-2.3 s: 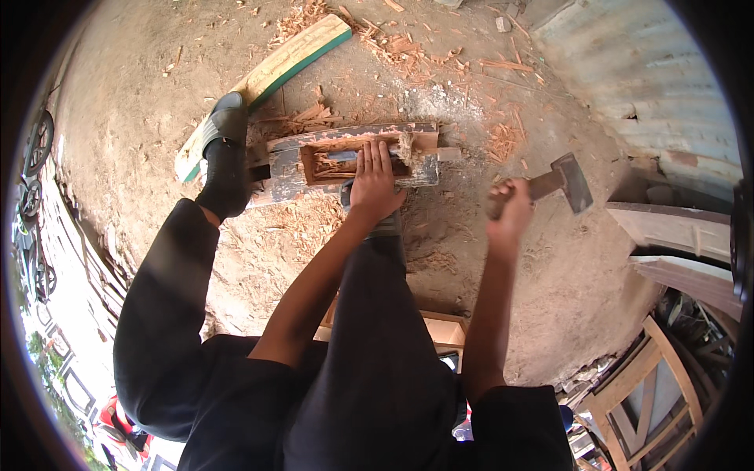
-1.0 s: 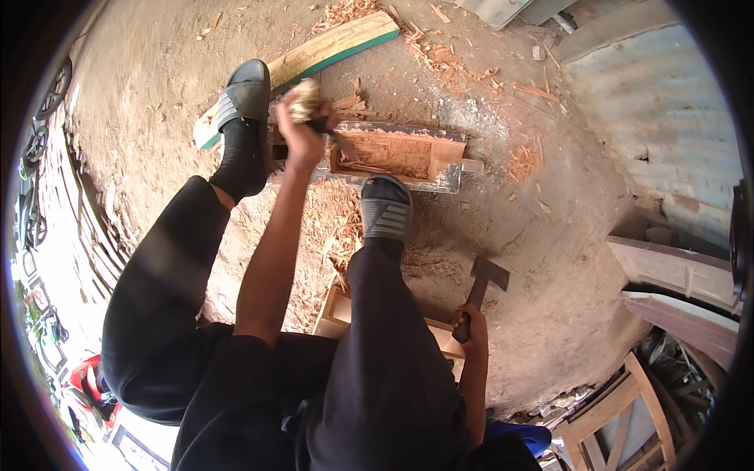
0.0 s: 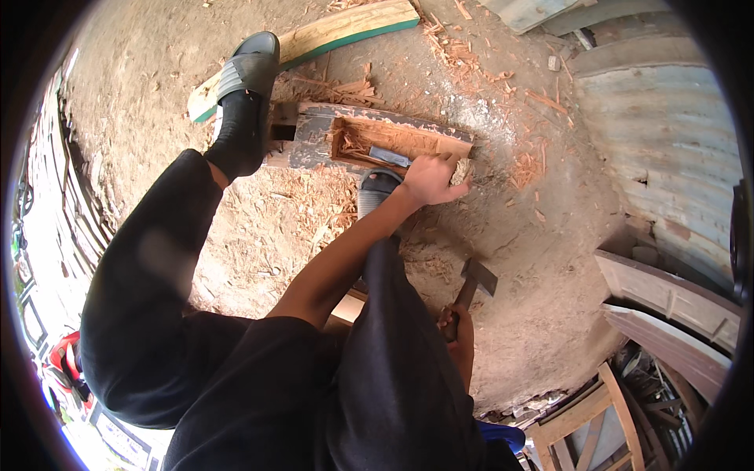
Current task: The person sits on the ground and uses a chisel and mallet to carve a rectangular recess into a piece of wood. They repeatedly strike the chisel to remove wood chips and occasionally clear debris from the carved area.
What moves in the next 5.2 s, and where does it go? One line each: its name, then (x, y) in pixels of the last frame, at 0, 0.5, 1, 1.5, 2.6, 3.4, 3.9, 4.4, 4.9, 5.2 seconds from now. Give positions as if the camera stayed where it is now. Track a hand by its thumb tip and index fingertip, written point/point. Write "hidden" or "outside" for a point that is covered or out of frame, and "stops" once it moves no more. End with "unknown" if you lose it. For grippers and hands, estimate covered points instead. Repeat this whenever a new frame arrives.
metal-headed mallet with wooden handle: (468, 293) (467, 293) (471, 281) (519, 231) (517, 221) (542, 236) (510, 233) (507, 236) (478, 215) (504, 213)
left hand: (467, 180)/(451, 165) (468, 172)/(451, 155) (468, 174)/(449, 148) (469, 172)/(439, 152) (444, 195)/(429, 154) (438, 193)/(433, 161) (437, 191)/(432, 160) (438, 193)/(434, 157) stops
right hand: (452, 306)/(450, 309) (451, 307)/(449, 309) (457, 295)/(456, 299) (502, 254)/(499, 252) (486, 233)/(482, 239) (526, 248)/(525, 252) (496, 251)/(492, 251) (494, 255)/(490, 256) (465, 237)/(464, 241) (477, 225)/(477, 232)

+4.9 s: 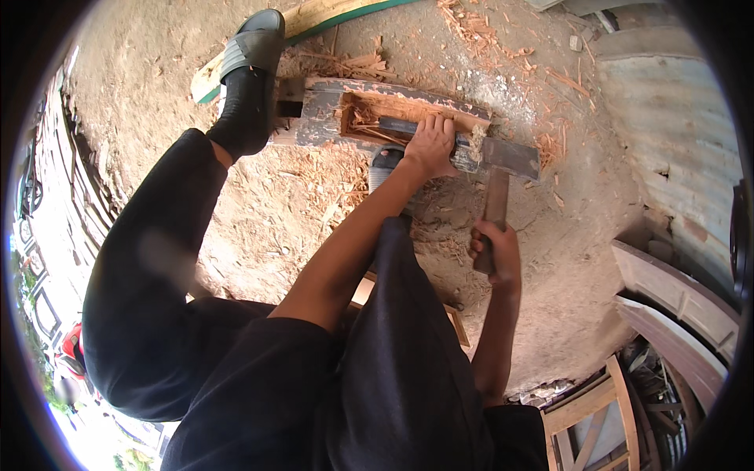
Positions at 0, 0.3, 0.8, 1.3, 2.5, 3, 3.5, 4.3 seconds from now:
steel chisel with frayed handle: (430, 132) (431, 133) (430, 132) (428, 133) (423, 130) (417, 129) (414, 129) (410, 128)
metal-headed mallet with wooden handle: (497, 198) (524, 197) (545, 201) (570, 227) (566, 228) (584, 225) (531, 213) (595, 245)
left hand: (457, 173)/(445, 128) (459, 175)/(447, 130) (456, 172)/(444, 128) (455, 172)/(444, 129) (447, 166)/(441, 125) (439, 165)/(432, 126) (431, 156)/(427, 124) (431, 156)/(425, 122)
right hand: (483, 220)/(482, 224) (496, 208)/(495, 215) (515, 200)/(512, 204) (544, 219)/(541, 225) (536, 211)/(532, 214) (560, 222)/(555, 231) (514, 230)/(513, 236) (571, 225)/(568, 230)

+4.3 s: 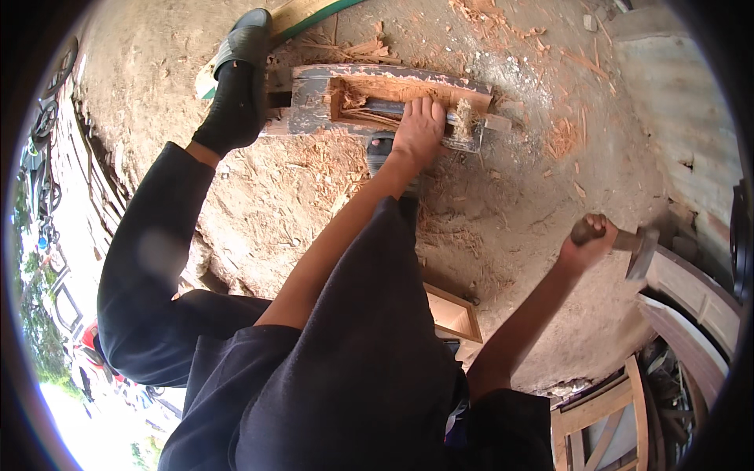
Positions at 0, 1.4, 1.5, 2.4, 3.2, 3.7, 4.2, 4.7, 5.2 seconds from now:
steel chisel with frayed handle: (418, 114) (400, 77) (426, 90) (418, 105) (416, 104) stops
metal-headed mallet with wooden handle: (616, 240) (473, 175) (474, 176) (478, 177) (549, 186) (512, 168) (504, 169) (503, 169) (486, 160)
left hand: (442, 143)/(434, 108) (424, 71)/(424, 60) (437, 94)/(433, 77) (451, 124)/(451, 100) (460, 121)/(443, 98) (458, 114)/(455, 84) (456, 124)/(452, 101) (449, 116)/(448, 97) (445, 115)/(444, 96)
right hand: (591, 217)/(588, 223) (447, 198)/(447, 202) (449, 197)/(448, 202) (452, 200)/(453, 202) (548, 186)/(527, 195) (512, 169)/(492, 182) (501, 172)/(483, 185) (504, 173)/(484, 187) (483, 168)/(471, 184)

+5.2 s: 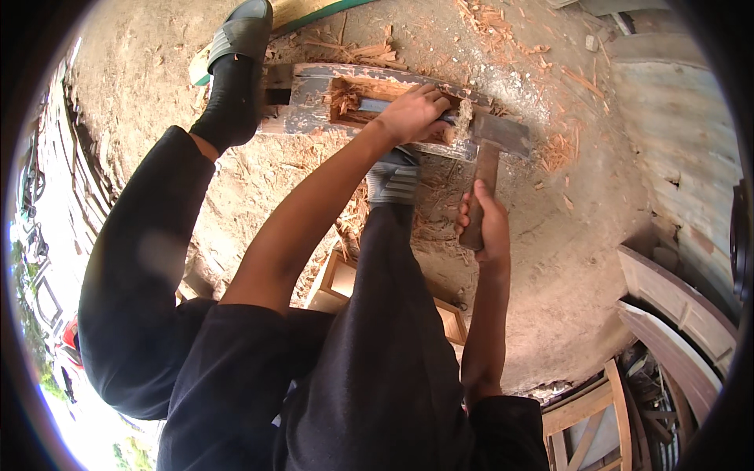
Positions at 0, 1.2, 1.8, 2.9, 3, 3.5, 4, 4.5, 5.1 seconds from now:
steel chisel with frayed handle: (413, 111) (403, 111) (405, 107) (394, 105) stops
metal-headed mallet with wooden handle: (487, 173) (495, 178) (492, 172) (459, 159) (465, 164) (454, 154) (589, 207) (517, 179) (471, 172)
left hand: (447, 125)/(447, 106) (434, 163)/(428, 119) (429, 152)/(427, 120) (421, 147)/(416, 126) (421, 145)/(417, 125) (419, 149)/(414, 127) (420, 151)/(411, 130) (419, 148)/(409, 128) (427, 146)/(416, 116)
right hand: (483, 181)/(470, 195) (476, 191)/(472, 197) (473, 196)/(473, 203) (446, 179)/(448, 183) (443, 189)/(444, 194) (459, 175)/(456, 182) (549, 181)/(544, 188) (497, 197)/(497, 205) (450, 196)/(451, 204)

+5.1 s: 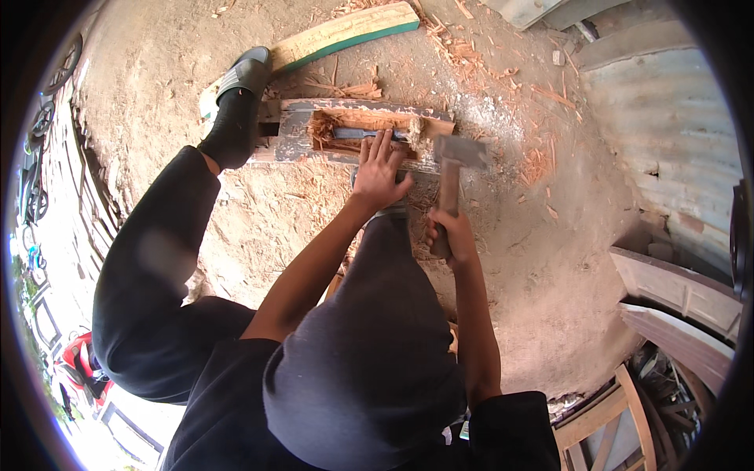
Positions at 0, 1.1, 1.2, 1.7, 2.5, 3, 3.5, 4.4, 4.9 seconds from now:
steel chisel with frayed handle: (377, 134) (278, 109) (303, 105) (412, 141) (419, 156) (401, 144) (408, 146) (405, 147) (406, 153)
metal-headed mallet with wooden handle: (450, 188) hidden hidden (487, 262) (478, 271) stops
left hand: (411, 171)/(400, 145) (242, 84)/(262, 83) (273, 73)/(296, 73) (453, 127)/(447, 138) (470, 154)/(456, 152) (449, 140)/(428, 118) (459, 138)/(443, 132) (459, 170)/(448, 126) (453, 172)/(449, 129)
right hand: (434, 212)/(435, 219) (453, 284)/(454, 289) (459, 279)/(459, 284) (464, 281)/(463, 287) (455, 282)/(457, 286) (460, 283)/(458, 289) (460, 283)/(457, 289) (475, 276)/(470, 275) (477, 273)/(472, 273)

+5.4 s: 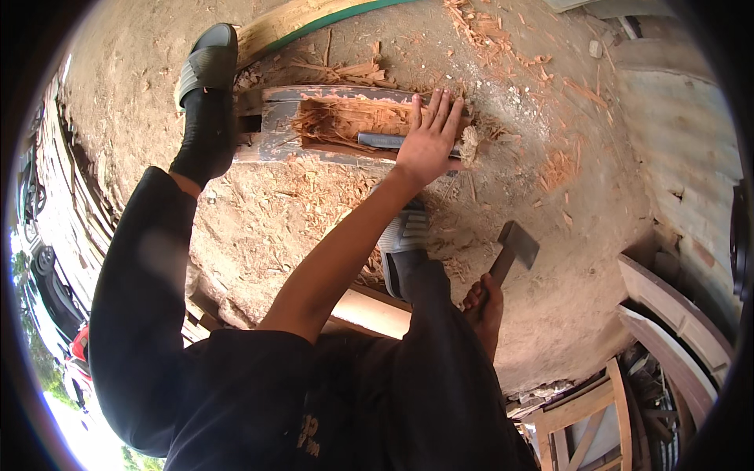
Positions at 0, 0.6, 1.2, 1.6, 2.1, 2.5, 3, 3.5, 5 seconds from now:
steel chisel with frayed handle: (416, 145) (411, 144) (406, 143) (391, 138) (400, 141) (391, 139) (392, 141) (387, 140) (374, 137)
metal-headed mallet with wooden handle: (501, 270) (513, 217) (507, 214) (461, 196) (574, 239) (465, 197) (528, 204) (559, 219) (442, 197)
right hand: (490, 273)/(485, 279) (493, 232)/(490, 235) (485, 233)/(486, 237) (437, 227)/(442, 228) (558, 239)/(556, 243) (454, 220)/(457, 221) (491, 208)/(488, 213) (528, 215)/(527, 224) (415, 223)/(420, 220)

